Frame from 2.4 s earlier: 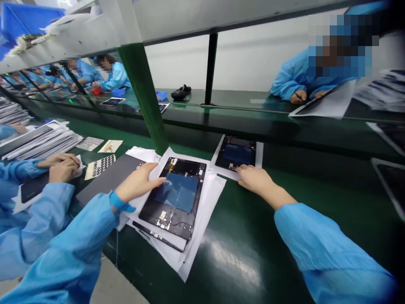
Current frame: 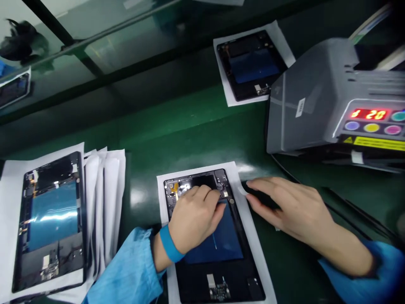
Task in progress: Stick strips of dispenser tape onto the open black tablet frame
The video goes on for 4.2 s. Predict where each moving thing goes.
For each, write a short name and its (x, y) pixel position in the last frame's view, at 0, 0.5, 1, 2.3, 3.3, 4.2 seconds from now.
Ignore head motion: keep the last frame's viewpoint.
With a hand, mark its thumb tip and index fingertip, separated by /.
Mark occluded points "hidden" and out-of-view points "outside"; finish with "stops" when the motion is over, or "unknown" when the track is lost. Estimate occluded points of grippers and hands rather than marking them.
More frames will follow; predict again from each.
short white tape strip: (244, 184) (227, 186) (224, 187) hidden (230, 186) (230, 186)
long white tape strip: outside outside outside outside outside (367, 203)
left hand: (222, 204)/(218, 199) (221, 194)/(220, 195) (220, 196)/(220, 201) (220, 196)/(218, 202) (221, 184)/(219, 187) (190, 213)/(188, 200)
right hand: (247, 191)/(247, 188) (236, 190)/(233, 192) (231, 192)/(230, 192) (230, 196)/(228, 195) (340, 217)/(332, 207) (402, 221)/(398, 221)

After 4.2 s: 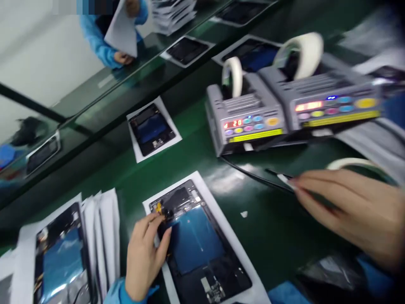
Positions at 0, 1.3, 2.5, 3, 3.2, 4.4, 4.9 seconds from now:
long white tape strip: (283, 179) (160, 211) (162, 212) (161, 215) (162, 208) stops
left hand: (170, 227)/(168, 216) (173, 229)/(168, 216) (173, 230)/(167, 220) (173, 231)/(167, 220) (172, 231)/(167, 222) (163, 220)/(162, 218) (164, 220)/(164, 218)
right hand: (291, 186)/(288, 187) (166, 209)/(164, 209) (169, 216)/(164, 212) (169, 218)/(164, 214) (172, 222)/(170, 220) (253, 158)/(251, 149) unknown

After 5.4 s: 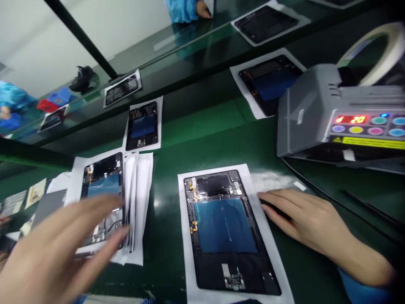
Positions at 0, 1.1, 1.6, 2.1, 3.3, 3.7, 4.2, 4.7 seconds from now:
open black tablet frame on white sheet: (142, 125) (226, 230) stops
short white tape strip: (349, 155) (349, 155) (349, 155) (295, 169) (252, 199) (247, 198) stops
right hand: (264, 204)/(258, 198) (274, 210)/(267, 203) (336, 178)/(348, 165) (285, 181)/(284, 180) (256, 193)/(244, 188) stops

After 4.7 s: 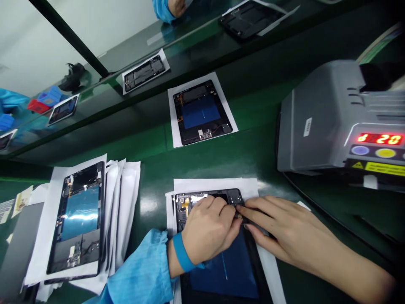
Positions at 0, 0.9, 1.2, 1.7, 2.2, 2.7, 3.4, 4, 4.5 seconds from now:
short white tape strip: (244, 220) (246, 219) (246, 219) (246, 220) (245, 220) (243, 227) (237, 206) (235, 210) hidden
left hand: (240, 218)/(232, 217) (234, 213)/(234, 210) (237, 215)/(235, 213) (234, 215)/(235, 212) (236, 216)/(236, 212) (233, 226)/(235, 213) (231, 228)/(235, 213) (231, 229)/(235, 216) (229, 218)/(237, 205)
right hand: (250, 220)/(237, 210) (250, 218)/(241, 208) (251, 218)/(241, 208) (251, 218)/(241, 207) (250, 218)/(242, 209) (251, 229)/(241, 213) (247, 210)/(240, 205) (244, 213)/(239, 212) (263, 241)/(252, 222)

